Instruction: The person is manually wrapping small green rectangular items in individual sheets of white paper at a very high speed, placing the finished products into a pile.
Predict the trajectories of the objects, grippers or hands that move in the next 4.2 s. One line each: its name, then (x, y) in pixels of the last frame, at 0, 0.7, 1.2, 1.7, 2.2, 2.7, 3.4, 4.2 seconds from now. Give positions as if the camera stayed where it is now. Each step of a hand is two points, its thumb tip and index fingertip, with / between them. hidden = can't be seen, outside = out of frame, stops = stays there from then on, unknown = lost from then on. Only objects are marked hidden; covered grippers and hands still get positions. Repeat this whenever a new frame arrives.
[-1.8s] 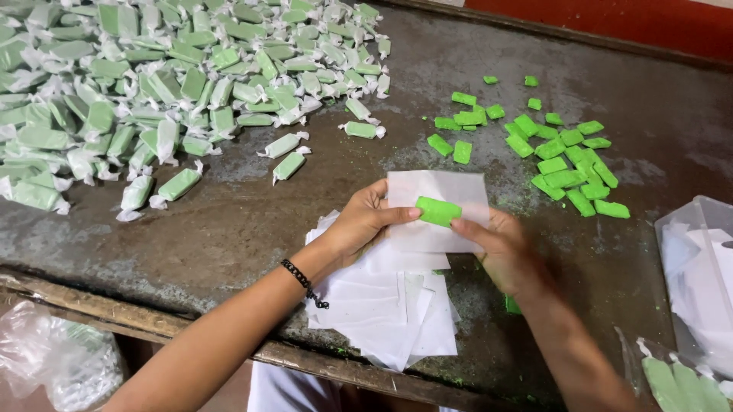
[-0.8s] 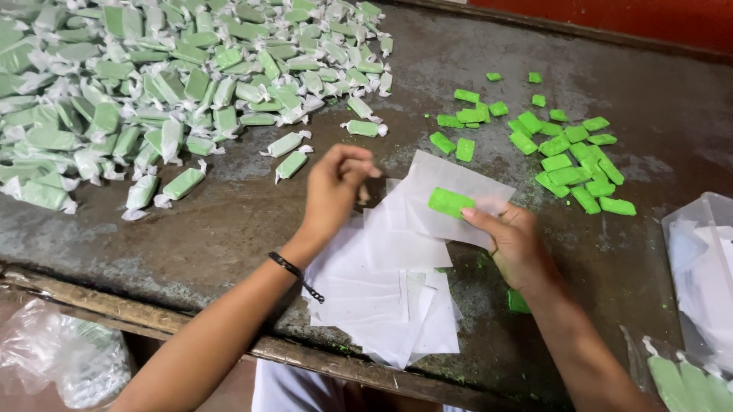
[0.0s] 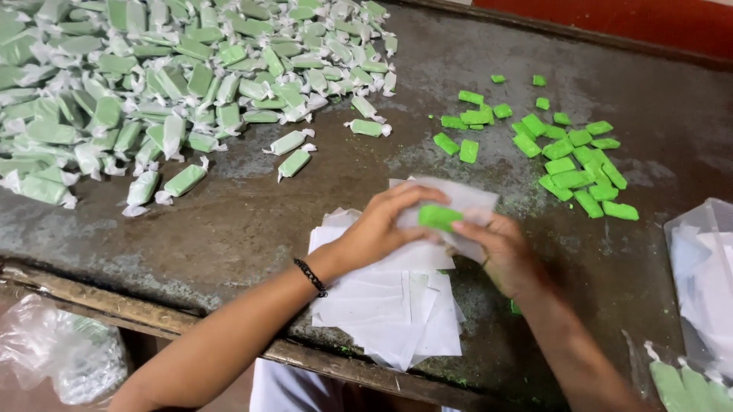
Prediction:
green rectangular candy: (440, 217) (436, 241) (439, 212) (443, 222) hidden hidden hidden hidden
white wrapping paper sheet: (449, 209) (436, 234) (439, 212) (443, 222) hidden hidden hidden hidden
green rectangular candy: (446, 143) (446, 143) (446, 143) (446, 143) (446, 143) (446, 143) (449, 153) (468, 207)
white wrapping paper sheet: hidden (448, 193) (448, 193) (448, 193) (448, 193) (455, 196) (567, 188) (487, 201)
left hand: (440, 240)/(449, 200) (435, 233)/(439, 226) (429, 221)/(431, 201) (422, 214)/(413, 231) (381, 162)/(385, 155) (420, 209)/(420, 203) (440, 159)/(439, 147) (458, 221)/(434, 159)
right hand: (454, 222)/(450, 215) (449, 231)/(446, 228) (466, 208)/(465, 210) (471, 207)/(485, 213) (488, 204)/(498, 203) (469, 206)/(465, 199) (570, 185)/(572, 175) (476, 208)/(478, 197)

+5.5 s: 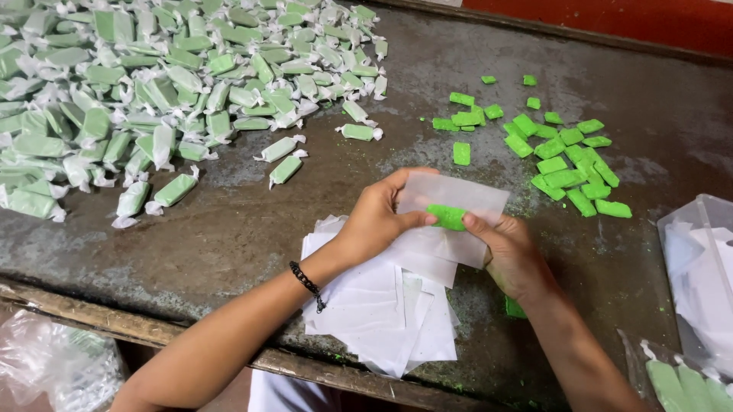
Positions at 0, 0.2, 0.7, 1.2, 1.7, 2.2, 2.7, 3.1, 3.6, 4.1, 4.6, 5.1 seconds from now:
green rectangular candy: (447, 217) (461, 208) (445, 224) (456, 220) (460, 215) hidden hidden hidden hidden hidden hidden hidden
white wrapping paper sheet: (451, 217) (467, 200) (456, 213) (467, 218) (463, 216) hidden hidden hidden hidden hidden hidden hidden
green rectangular candy: (547, 187) (547, 187) (547, 187) (547, 187) (547, 187) (547, 187) (541, 196) (534, 197) (489, 186) (441, 213) (438, 223) (442, 229)
white wrapping paper sheet: hidden hidden hidden hidden hidden (435, 237) (425, 224) (421, 215) (411, 185) (450, 213) (450, 227) (459, 234)
left hand: (441, 222)/(442, 172) (411, 195)/(417, 195) (447, 216)/(438, 211) (446, 233)/(450, 218) (440, 219)/(437, 235) (392, 164)/(403, 142) (398, 221)/(382, 191) (387, 203)/(375, 205) (377, 179)/(388, 163) (435, 213)/(427, 194) (437, 227)/(433, 192) (448, 231)/(444, 225)
right hand: (467, 216)/(462, 216) (478, 212)/(472, 210) (472, 225)/(456, 190) (462, 222)/(464, 213) (492, 202)/(494, 205) (494, 194)/(499, 195) (554, 207)/(553, 188) (543, 200)/(539, 193) (503, 199)/(505, 190) (451, 225)/(490, 180) (445, 224)/(448, 217) (451, 230)/(447, 226)

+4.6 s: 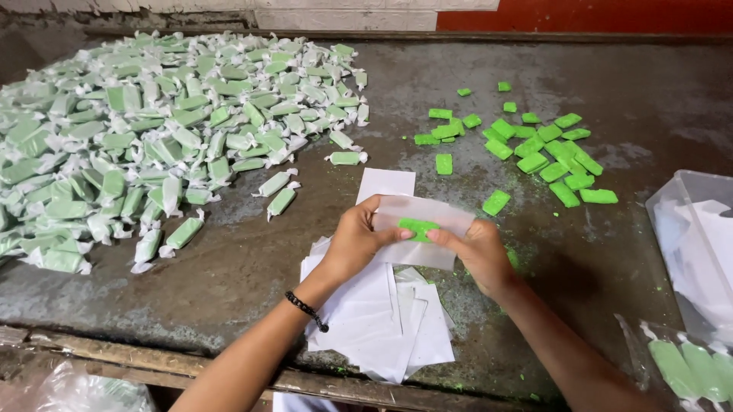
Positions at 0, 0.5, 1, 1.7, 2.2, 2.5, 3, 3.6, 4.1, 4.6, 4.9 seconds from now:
green rectangular candy: (418, 230) (419, 235) (414, 241) (438, 220) (435, 243) hidden hidden hidden hidden hidden hidden
white wrapping paper sheet: (421, 231) (427, 236) (421, 233) (438, 220) (435, 243) hidden hidden hidden hidden hidden hidden
green rectangular candy: (496, 203) (496, 203) (496, 203) (496, 203) (496, 203) (499, 205) (471, 205) (474, 191) (464, 196) (456, 194) (442, 199)
white wrapping paper sheet: (423, 217) (423, 217) (423, 217) (423, 217) (423, 217) (423, 217) (423, 217) (400, 202) (413, 210) (399, 190) (415, 209)
left hand: (415, 234)/(409, 202) (423, 236)/(418, 230) (418, 241)/(416, 233) (417, 240)/(428, 218) (417, 246)/(434, 254) (347, 184)/(345, 183) (389, 219)/(372, 212) (372, 204)/(360, 181) (357, 193)/(360, 194) (348, 175)/(346, 178) (393, 208)/(392, 212)
right hand: (423, 230)/(428, 224) (429, 235)/(425, 232) (429, 242)/(424, 229) (458, 211)/(460, 208) (447, 229)/(445, 225) (484, 208)/(490, 187) (480, 200)/(475, 198) (505, 195)/(496, 189) (490, 202)/(483, 192) (482, 200)/(475, 188) (458, 207)/(448, 199)

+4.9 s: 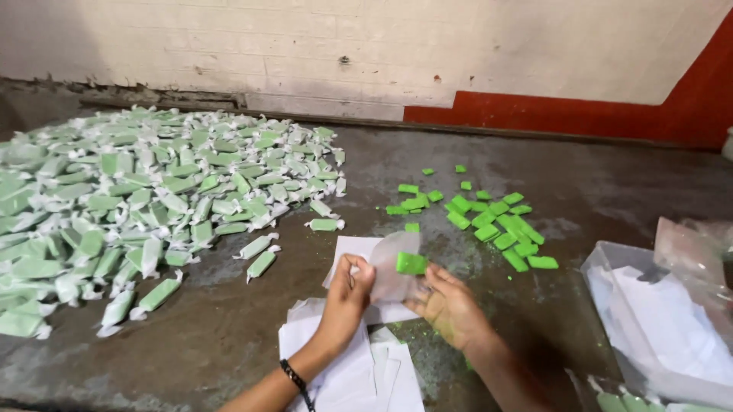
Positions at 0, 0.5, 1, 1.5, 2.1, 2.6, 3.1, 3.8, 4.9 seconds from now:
green rectangular candy: (411, 263) (398, 280) (395, 285) (402, 287) (400, 289) (402, 293) (395, 310) (408, 291) hidden
white wrapping paper sheet: (392, 265) (374, 271) (368, 288) (374, 294) (363, 295) (377, 298) (372, 295) (385, 297) hidden
white wrapping paper sheet: (389, 311) (389, 311) (389, 311) (389, 311) (389, 311) (389, 311) (389, 311) (389, 311) (373, 263)
left hand: (369, 270)/(369, 274) (389, 286)/(372, 268) (387, 290)/(371, 265) (390, 292)/(390, 276) (391, 295)/(381, 273) (392, 301)/(385, 298) (392, 301)/(386, 264) (391, 299)/(396, 287) (345, 262)/(346, 270)
right hand: (425, 271)/(416, 264) (415, 285)/(420, 248) (435, 277)/(427, 250) (414, 300)/(416, 274) (412, 295)/(408, 290) (413, 301)/(408, 298) (404, 305)/(403, 286) (430, 281)/(432, 283) (432, 271)/(432, 264)

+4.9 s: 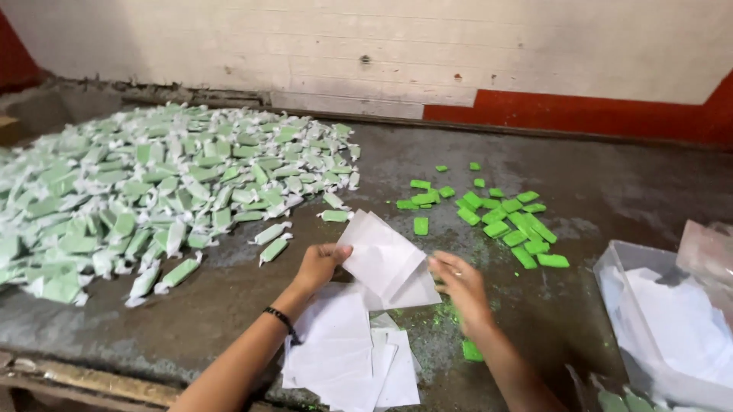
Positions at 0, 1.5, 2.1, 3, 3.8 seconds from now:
green rectangular candy: (420, 225) (445, 259) (420, 270) (409, 278) (405, 283)
white wrapping paper sheet: (379, 253) (441, 261) (409, 274) stops
left hand: (352, 251)/(354, 259) (433, 247)/(436, 249) (399, 268)/(390, 243) (406, 275)/(399, 275) (404, 272)/(406, 269)
right hand: (433, 261)/(435, 256) (446, 251)/(442, 250) (426, 274)/(421, 262) (416, 282)/(412, 268) (414, 281)/(408, 270)

